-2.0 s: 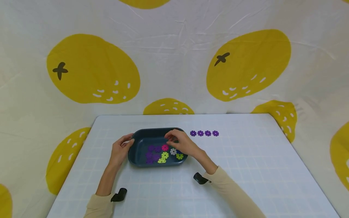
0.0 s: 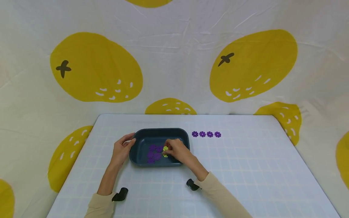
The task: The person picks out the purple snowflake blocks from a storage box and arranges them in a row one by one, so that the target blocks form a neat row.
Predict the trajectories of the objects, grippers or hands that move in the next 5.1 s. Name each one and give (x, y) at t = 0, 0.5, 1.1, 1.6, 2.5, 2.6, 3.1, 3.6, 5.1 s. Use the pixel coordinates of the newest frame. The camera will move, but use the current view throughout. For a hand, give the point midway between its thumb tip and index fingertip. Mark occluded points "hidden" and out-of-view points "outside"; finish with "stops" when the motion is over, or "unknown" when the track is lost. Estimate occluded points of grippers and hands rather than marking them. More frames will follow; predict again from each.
purple snowflake block: hidden hidden hidden (175, 146) (194, 130) (197, 129) (210, 128) (220, 129) (225, 134)
right hand: (162, 152) (167, 151) (168, 152) (172, 147) (195, 130) (198, 129) (212, 128) (222, 129) (229, 132)

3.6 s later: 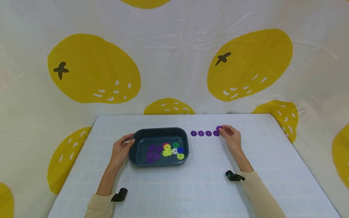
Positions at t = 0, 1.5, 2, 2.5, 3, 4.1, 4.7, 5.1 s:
right hand: (221, 128) (227, 131) (220, 129) (207, 128) (192, 128) (163, 140) (154, 148) (153, 152)

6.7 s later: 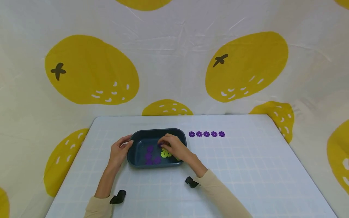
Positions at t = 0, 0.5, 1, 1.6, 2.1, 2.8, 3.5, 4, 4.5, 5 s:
purple snowflake block: (161, 145) (167, 138) (179, 131) (197, 128) (211, 127) (227, 130) (230, 133) stops
right hand: (158, 147) (165, 139) (179, 132) (198, 127) (213, 127) (229, 129) (232, 132) (232, 132) (222, 130) (208, 128)

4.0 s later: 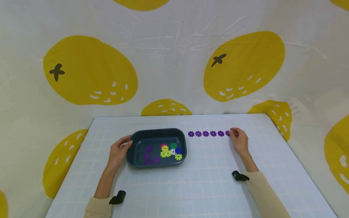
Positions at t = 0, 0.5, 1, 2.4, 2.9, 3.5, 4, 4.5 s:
purple snowflake block: (156, 160) (156, 160) (156, 160) (156, 160) (156, 160) (155, 159) (155, 159) (155, 151)
right hand: (231, 131) (221, 129) (207, 128) (164, 141) (153, 153) (152, 161) (152, 162) (153, 153)

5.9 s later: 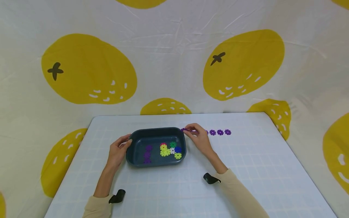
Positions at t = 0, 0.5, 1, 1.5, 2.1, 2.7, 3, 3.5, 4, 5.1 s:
purple snowflake block: (184, 130) (196, 126) (210, 125) (223, 126) (235, 129) (235, 131) stops
right hand: (184, 130) (198, 126) (212, 125) (226, 127) (238, 129) (239, 131) (238, 131) (238, 131) (230, 130) (193, 126)

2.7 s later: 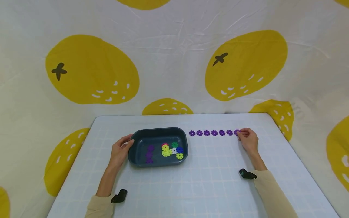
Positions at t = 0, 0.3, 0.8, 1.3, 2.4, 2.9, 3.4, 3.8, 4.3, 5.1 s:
right hand: (241, 132) (239, 132) (240, 132) (232, 131) (195, 126) (174, 132) (160, 139) (152, 143) (148, 151) (150, 151)

